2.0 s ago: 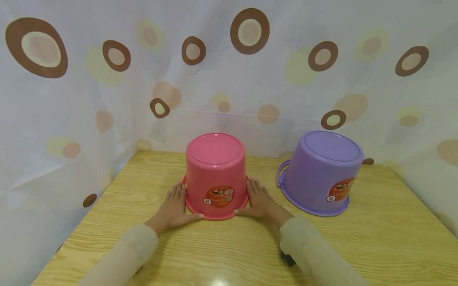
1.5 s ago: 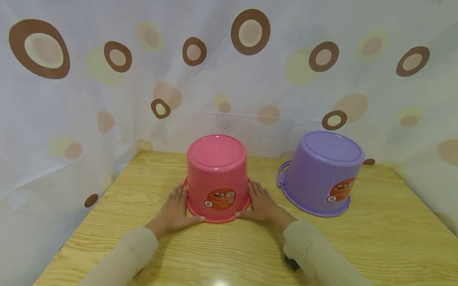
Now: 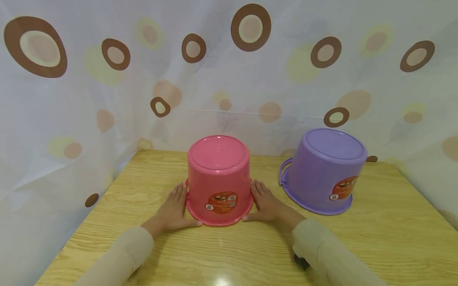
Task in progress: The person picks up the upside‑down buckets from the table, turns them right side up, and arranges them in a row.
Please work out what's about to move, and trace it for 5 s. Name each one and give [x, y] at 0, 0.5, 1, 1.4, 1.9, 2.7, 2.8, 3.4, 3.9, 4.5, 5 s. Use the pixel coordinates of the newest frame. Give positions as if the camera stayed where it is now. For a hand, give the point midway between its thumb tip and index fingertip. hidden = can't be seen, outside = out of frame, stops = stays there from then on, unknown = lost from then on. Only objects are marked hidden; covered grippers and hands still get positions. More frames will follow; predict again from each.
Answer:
pink plastic bucket: [219, 180] [219, 180] [219, 181] [219, 181] [218, 178] [219, 176] [218, 175] [218, 171] [219, 165] [218, 156] [220, 152]
left hand: [200, 200] [203, 199] [206, 197] [205, 198] [205, 196] [206, 194] [205, 194] [201, 189] [200, 182] [197, 177] [193, 174]
right hand: [252, 196] [250, 195] [247, 195] [247, 195] [247, 194] [249, 194] [249, 194] [251, 188] [251, 183] [255, 175] [257, 172]

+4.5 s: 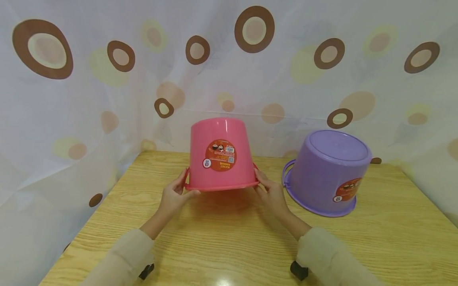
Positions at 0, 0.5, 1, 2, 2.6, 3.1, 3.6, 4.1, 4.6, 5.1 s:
pink plastic bucket: [221, 156] [223, 153] [223, 153] [223, 161] [223, 166] [223, 166] [223, 166] [223, 168] stops
left hand: [200, 177] [197, 175] [197, 171] [195, 163] [193, 156] [193, 151] [192, 148] [193, 146] stops
right hand: [259, 176] [260, 173] [261, 168] [264, 159] [265, 153] [266, 149] [265, 147] [264, 147] [265, 147] [260, 147]

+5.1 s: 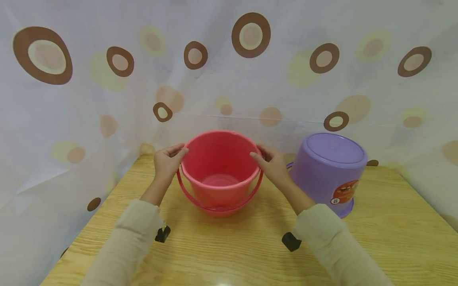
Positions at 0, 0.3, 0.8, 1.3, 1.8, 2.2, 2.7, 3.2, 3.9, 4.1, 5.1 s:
left hand: [193, 147] [194, 146] [194, 148] [192, 151] [192, 149] [191, 148] [188, 148] [194, 155] [208, 162] [213, 163] [238, 182]
right hand: [258, 149] [255, 150] [254, 151] [256, 154] [254, 152] [255, 152] [263, 151] [275, 158] [287, 170] [290, 174] [311, 191]

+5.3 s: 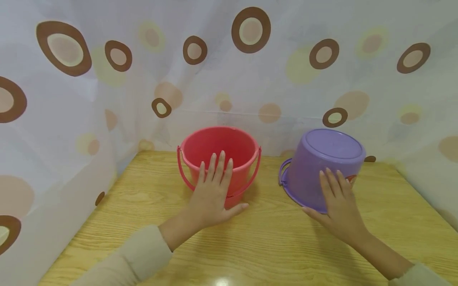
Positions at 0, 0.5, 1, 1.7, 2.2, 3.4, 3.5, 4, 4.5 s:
left hand: [244, 181] [262, 187] [276, 198] [285, 205] [284, 203] [285, 188] [285, 188] [286, 193] unknown
right hand: [314, 188] [321, 191] [330, 195] [338, 199] [348, 199] [349, 199] [348, 199] [343, 197] [342, 198]

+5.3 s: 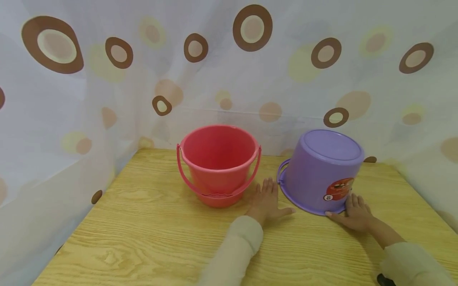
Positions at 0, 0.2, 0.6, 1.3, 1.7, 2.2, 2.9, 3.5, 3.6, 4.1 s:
purple plastic bucket: [323, 172] [322, 173] [319, 173] [316, 173] [317, 173] [317, 175] [317, 177] stops

